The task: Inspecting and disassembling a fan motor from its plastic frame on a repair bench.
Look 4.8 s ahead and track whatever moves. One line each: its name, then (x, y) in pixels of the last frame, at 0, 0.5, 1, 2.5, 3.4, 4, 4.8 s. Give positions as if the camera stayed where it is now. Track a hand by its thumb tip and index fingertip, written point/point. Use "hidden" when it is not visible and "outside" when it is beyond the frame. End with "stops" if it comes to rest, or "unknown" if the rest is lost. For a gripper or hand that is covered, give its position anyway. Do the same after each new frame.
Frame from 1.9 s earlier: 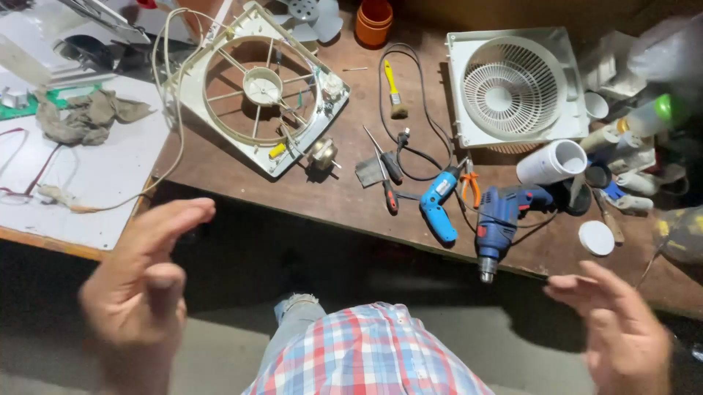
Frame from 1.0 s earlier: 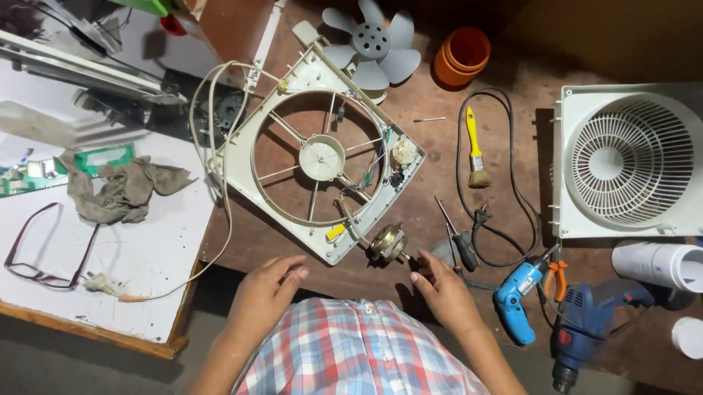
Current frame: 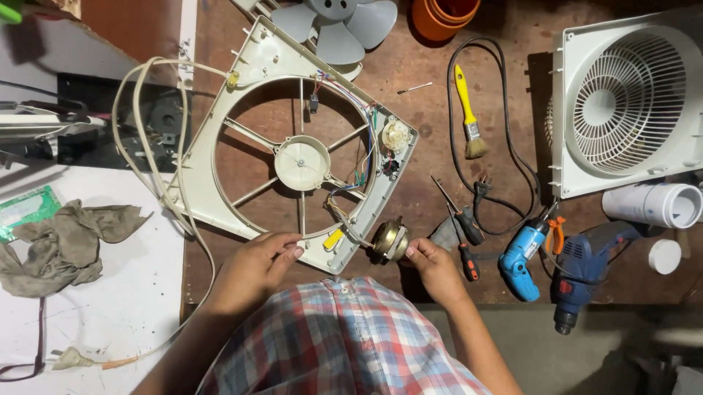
round metal fan motor: (390, 241) (384, 244) (367, 241) (409, 248) (409, 243) (403, 246) (403, 246)
left hand: (298, 251)/(302, 238) (293, 251)/(301, 239) (335, 247)/(347, 219) (407, 263)/(395, 243) (423, 249)/(399, 236) (358, 286)/(327, 250) (251, 236)/(226, 228)
right hand: (406, 248)/(405, 257) (406, 249)/(402, 258) (382, 248)/(380, 257) (453, 320)/(447, 309) (472, 341)/(467, 329) (481, 345)/(475, 331) (461, 264)/(475, 240)

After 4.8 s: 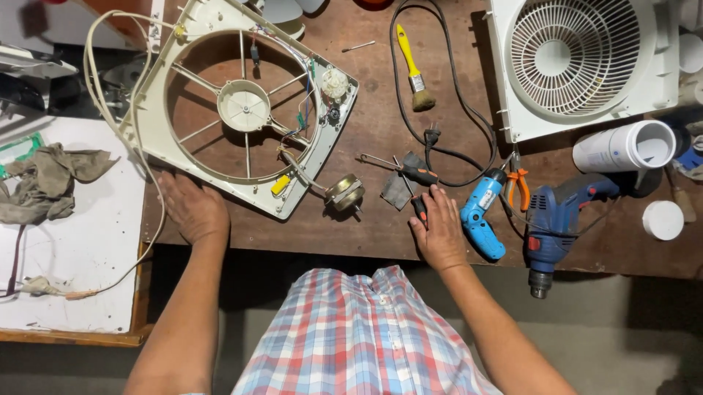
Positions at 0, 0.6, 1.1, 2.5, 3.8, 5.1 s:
right hand: (410, 217)/(424, 192) (408, 216)/(421, 194) (363, 214)/(366, 206) (363, 202)/(355, 215) (357, 209)/(359, 215) (359, 207)/(359, 214)

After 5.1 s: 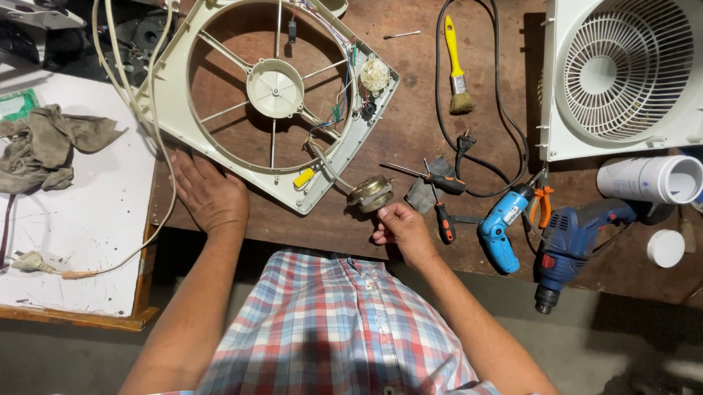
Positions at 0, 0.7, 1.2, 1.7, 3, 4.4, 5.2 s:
right hand: (380, 209)/(379, 216) (378, 211)/(380, 217) (394, 205)/(385, 211) (394, 213)/(390, 209) (371, 212)/(379, 214) stops

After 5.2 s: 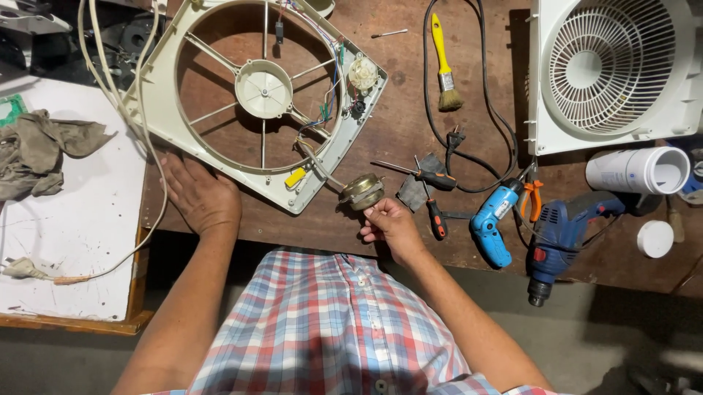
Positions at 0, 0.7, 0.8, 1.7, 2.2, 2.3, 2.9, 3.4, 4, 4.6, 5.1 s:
round metal fan motor: (364, 192) (363, 192) (364, 191) (347, 189) (352, 195) (351, 194) (361, 195) (355, 195) (361, 195) stops
screwdriver with red and black handle: (433, 210) (433, 210) (433, 210) (433, 210) (433, 210) (433, 210) (433, 210) (433, 210) (433, 210) (433, 210) (427, 188)
right hand: (365, 209)/(369, 214) (386, 204)/(391, 198) (371, 211)/(389, 181) (344, 214)/(343, 177) (348, 214)/(350, 178) (347, 215)/(351, 179) (359, 222)/(373, 177) (349, 212)/(356, 175) (353, 212)/(366, 169) (360, 211)/(371, 170) (413, 210)/(414, 198)

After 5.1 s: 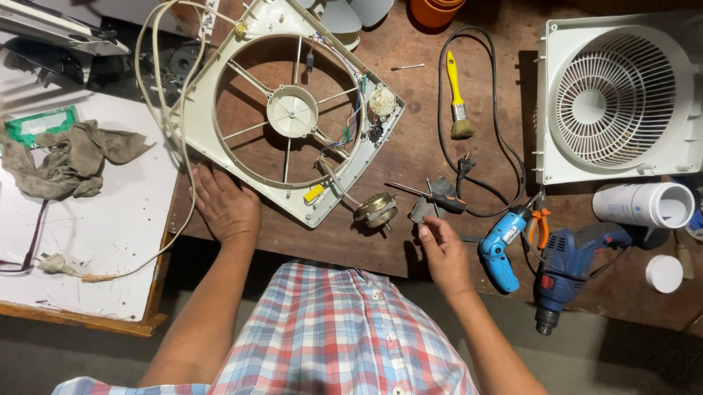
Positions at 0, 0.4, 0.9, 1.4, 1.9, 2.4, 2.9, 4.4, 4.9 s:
screwdriver with red and black handle: (435, 208) (453, 223) (458, 209) stops
left hand: (240, 189)/(214, 170) (238, 189)/(215, 171) (239, 189)/(214, 171) (238, 192)/(213, 173) (243, 191)/(217, 174) (309, 208)/(303, 198) (304, 205)/(297, 196) (268, 212)/(270, 222) (266, 212)/(270, 222)
right hand: (421, 228)/(423, 218) (418, 236)/(433, 214) (418, 226)/(437, 203) stops

